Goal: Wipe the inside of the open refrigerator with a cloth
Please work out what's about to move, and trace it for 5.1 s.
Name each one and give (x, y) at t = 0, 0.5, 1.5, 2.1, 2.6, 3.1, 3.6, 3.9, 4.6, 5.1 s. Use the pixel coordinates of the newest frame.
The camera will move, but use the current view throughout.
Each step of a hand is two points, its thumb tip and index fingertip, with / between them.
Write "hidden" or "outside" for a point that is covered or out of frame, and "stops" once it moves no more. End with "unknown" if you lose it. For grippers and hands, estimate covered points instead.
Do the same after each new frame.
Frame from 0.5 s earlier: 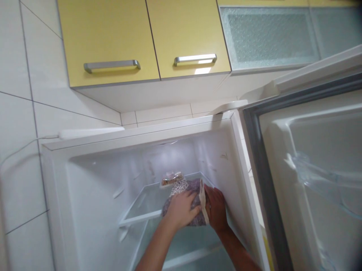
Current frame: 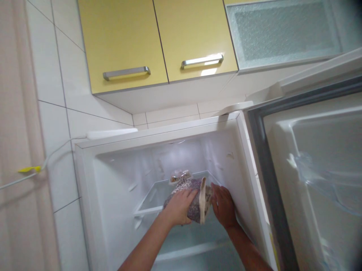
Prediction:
grey-brown patterned cloth: (190, 198) (164, 205) (131, 189) (150, 174) (152, 174) (141, 186) (113, 210) (130, 195) (151, 177) (151, 178)
left hand: (190, 222)/(197, 191) (153, 206)/(161, 208) (138, 205)/(141, 192) (157, 185)/(156, 182) (157, 182)/(159, 182) (151, 195)/(150, 192) (120, 225)/(128, 218) (137, 207)/(139, 202) (155, 185)/(156, 188) (157, 185)/(157, 186)
right hand: (214, 196)/(211, 185) (213, 196)/(210, 187) (214, 198)/(210, 189) (214, 199)/(210, 193) stops

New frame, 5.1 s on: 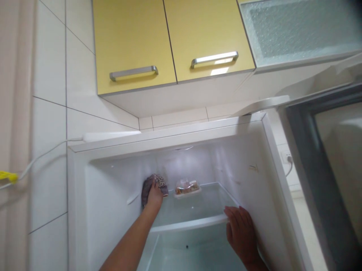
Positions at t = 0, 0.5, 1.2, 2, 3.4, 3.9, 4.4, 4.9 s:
grey-brown patterned cloth: (154, 187) (125, 213) (137, 169) (152, 165) (148, 181) (154, 179) (181, 161) (195, 162)
left hand: (160, 196)/(160, 197) (130, 231)/(136, 222) (144, 180)/(144, 179) (157, 176)/(158, 175) (154, 186)/(157, 188) (158, 179)/(153, 173) (189, 159)/(184, 153) (195, 165)/(197, 158)

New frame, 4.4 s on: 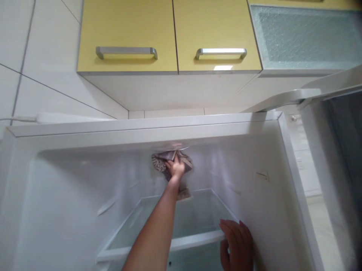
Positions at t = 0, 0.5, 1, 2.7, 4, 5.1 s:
grey-brown patterned cloth: (172, 163) (188, 165) (154, 178) (161, 167) (202, 180) (241, 197)
left hand: (182, 162)/(177, 154) (187, 169)/(190, 161) (162, 179)/(152, 178) (168, 173)/(162, 161) (209, 192)/(208, 180) (244, 195)/(233, 173)
right hand: (227, 241)/(219, 228) (228, 242)/(220, 228) (228, 242)/(220, 228) (227, 240)/(220, 228) (227, 238)/(218, 227) outside/(229, 242)

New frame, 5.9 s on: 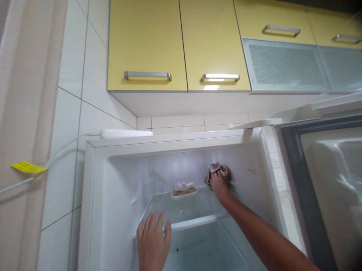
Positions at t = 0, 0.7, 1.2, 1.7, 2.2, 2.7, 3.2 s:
grey-brown patterned cloth: (218, 175) (211, 174) (224, 180) (240, 192) (231, 186) (214, 174) (224, 181)
left hand: (167, 222)/(164, 213) (165, 231)/(162, 221) stops
right hand: (213, 181)/(207, 175) (204, 179)/(202, 177) (216, 183)/(212, 179) (228, 195)/(223, 188) (225, 191)/(217, 180) (204, 183)/(205, 178) (213, 184)/(210, 181)

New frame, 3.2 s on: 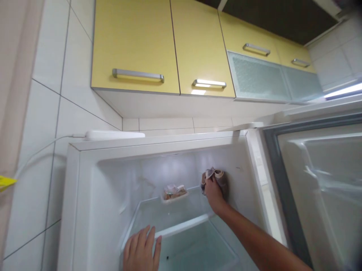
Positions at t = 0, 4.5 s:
grey-brown patterned cloth: (215, 181) (222, 158)
right hand: (205, 186)/(202, 183) (237, 142)/(233, 132)

